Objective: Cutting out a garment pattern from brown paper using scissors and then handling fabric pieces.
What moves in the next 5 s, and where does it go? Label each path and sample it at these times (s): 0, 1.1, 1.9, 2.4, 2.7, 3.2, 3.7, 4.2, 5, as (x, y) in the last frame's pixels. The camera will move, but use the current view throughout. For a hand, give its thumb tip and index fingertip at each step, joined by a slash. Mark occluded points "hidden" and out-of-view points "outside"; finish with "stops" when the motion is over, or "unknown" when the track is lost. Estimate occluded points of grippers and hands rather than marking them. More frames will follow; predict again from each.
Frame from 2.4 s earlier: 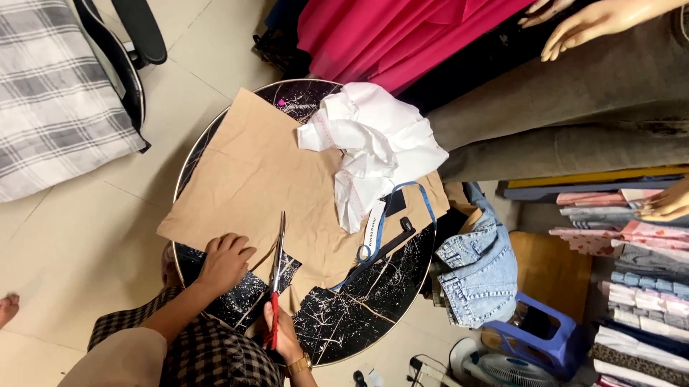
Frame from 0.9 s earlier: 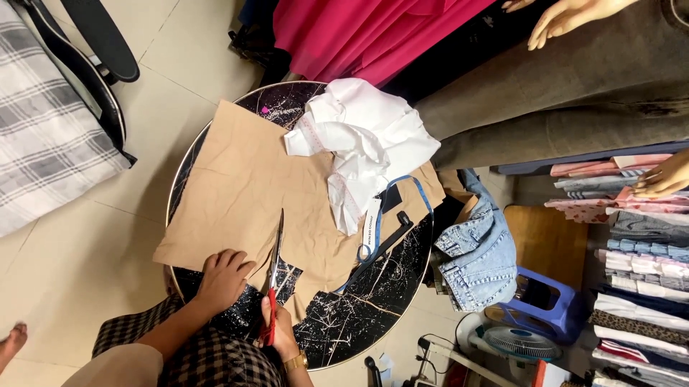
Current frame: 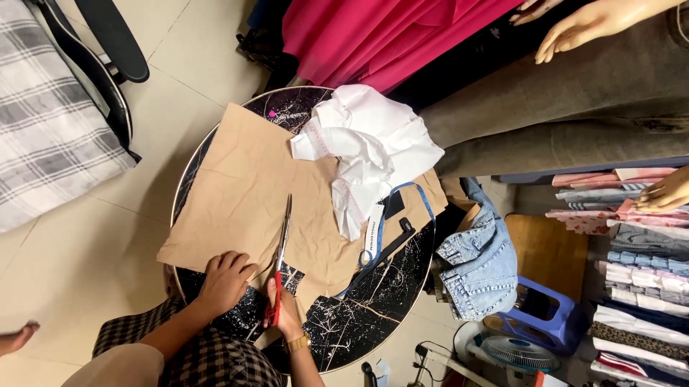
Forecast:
red-handled scissors: (278, 267) (279, 248) (282, 238) (285, 238) (306, 239) (327, 221) (335, 205) (336, 202) (326, 197)
left hand: (245, 281)/(256, 267) (242, 285)/(253, 269) (243, 285)/(253, 269) (244, 285)/(254, 269) (253, 281)/(254, 271) (262, 246)/(246, 239) (273, 227)/(245, 205) stops
right hand: (270, 283)/(263, 290) (267, 261)/(261, 280) (272, 249)/(272, 270) (277, 250)/(274, 270) (312, 251)/(305, 270) (330, 236)/(334, 245) (343, 219)/(348, 223) (344, 217)/(362, 218) (333, 212)/(348, 212)

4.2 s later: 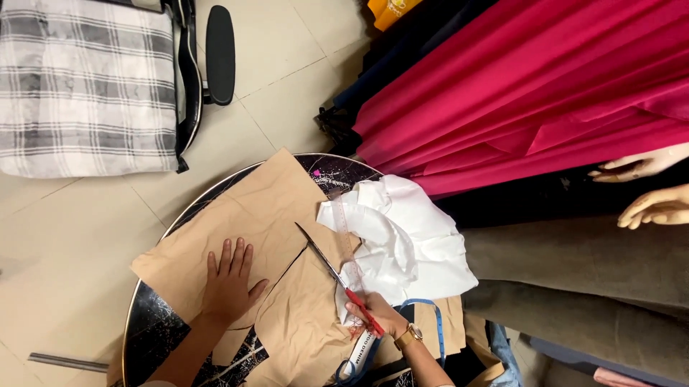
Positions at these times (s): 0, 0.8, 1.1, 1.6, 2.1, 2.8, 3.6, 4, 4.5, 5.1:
red-handled scissors: (342, 285) (335, 275) (335, 273) (325, 262) (318, 253) (318, 251) (309, 239) (303, 231) (302, 226) (298, 223)
right hand: (344, 305)/(364, 316) (335, 295)/(351, 302) (335, 294)/(354, 301) (325, 283)/(345, 291) (319, 275)/(333, 284) (319, 270)/(332, 279) (309, 259)/(322, 266) (303, 249)/(304, 250) (303, 245)/(306, 245) (302, 243)/(303, 237)

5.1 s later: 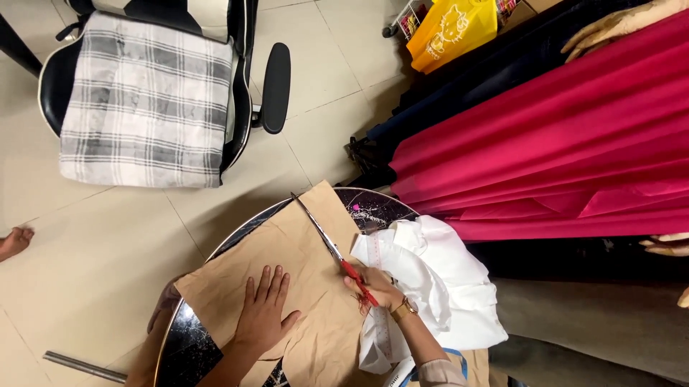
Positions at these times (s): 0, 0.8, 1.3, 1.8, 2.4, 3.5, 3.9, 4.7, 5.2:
red-handled scissors: (338, 257) (334, 248) (362, 294) outside outside outside stops
small tan fabric panel: (257, 266) (257, 266) (257, 266) (262, 300) (245, 297) (253, 269) (243, 300) (264, 319) outside
left hand: (301, 313)/(288, 275) (300, 313)/(288, 274) (300, 313)/(286, 275) (284, 319)/(267, 276) (240, 250)/(237, 244) (253, 230)/(254, 218) (259, 248)/(258, 239) (294, 311)/(306, 313) outside
right hand: (342, 279)/(340, 271) (335, 268)/(344, 276) (357, 322)/(366, 335) outside outside (265, 369)/(265, 369) outside outside outside

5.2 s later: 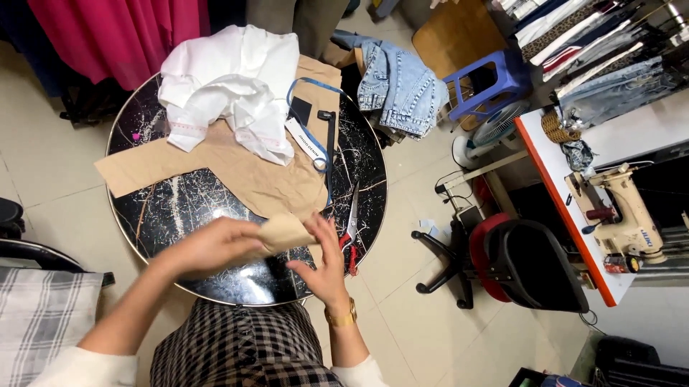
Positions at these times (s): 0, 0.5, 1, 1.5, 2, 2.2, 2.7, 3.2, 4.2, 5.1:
small tan fabric panel: (280, 234) (342, 278) (380, 293) (345, 301) (332, 316) (341, 331) (342, 334) (332, 267) (329, 291) (277, 254)
large tan fabric garment: (264, 177) (264, 177) (258, 188) (251, 209) (251, 203) stops
white garment: (231, 86) (231, 86) (231, 86) (231, 86) (231, 86) (231, 86) (231, 86) (231, 86) (231, 60) (200, 23)
clear plastic ruler: (213, 134) (213, 134) (213, 134) (213, 134) (213, 134) (167, 130) (172, 131) (213, 157) (182, 167) hidden
left hand: (259, 248)/(275, 244) (266, 231)/(262, 213) (236, 213)/(238, 212) (206, 264)/(216, 265) (207, 199)/(190, 180) (195, 173)/(183, 141) (182, 150)/(181, 151) (229, 162)/(216, 151) (187, 1)/(190, 7) outside
right hand: (285, 263)/(307, 225) (398, 291)/(394, 285) (432, 299)/(426, 294) (408, 319)/(398, 321) (396, 342)/(384, 340) (402, 359)/(402, 353) (405, 356)/(405, 355) (389, 292)/(384, 293) (391, 313)/(381, 313) (341, 251)/(330, 256)

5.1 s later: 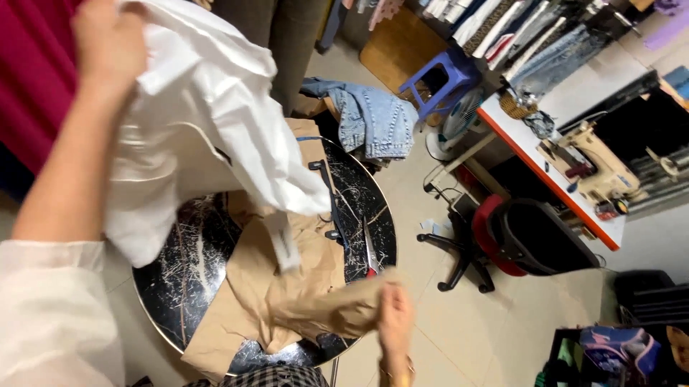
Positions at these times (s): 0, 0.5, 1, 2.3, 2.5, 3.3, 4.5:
small tan fabric panel: (332, 309) (269, 298) stops
white garment: (199, 124) (190, 194) (177, 301) outside outside outside outside
right hand: (387, 288)/(378, 295) (339, 253)/(344, 248) (310, 278)/(293, 260) outside/(497, 386) outside outside outside

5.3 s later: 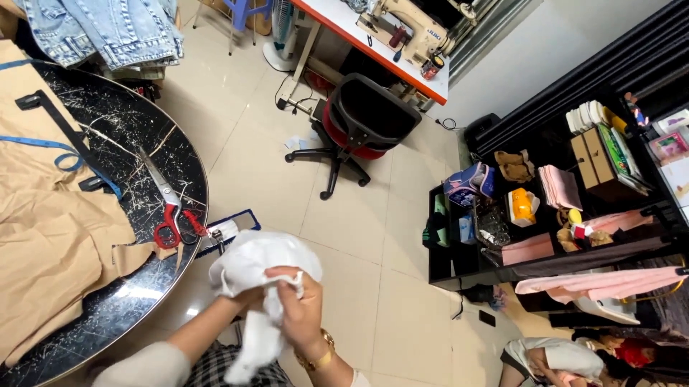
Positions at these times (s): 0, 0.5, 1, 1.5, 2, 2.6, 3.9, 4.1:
white garment: (262, 285) (266, 291) (250, 294) (274, 317) (273, 324) (286, 318) (249, 318) (252, 318)
left hand: (290, 285)/(287, 288) (288, 284)/(288, 279) (279, 285)/(270, 286) (263, 298)/(259, 298) (263, 318)/(258, 322) (268, 314)/(267, 312) (229, 287)/(229, 290) (223, 286)/(220, 294)
right hand: (279, 279)/(268, 273) (312, 233)/(315, 220) (285, 282)/(287, 272) (264, 304)/(277, 290) (252, 317)/(264, 296) (268, 309)/(278, 293) (263, 284)/(271, 278) (258, 293)/(269, 282)

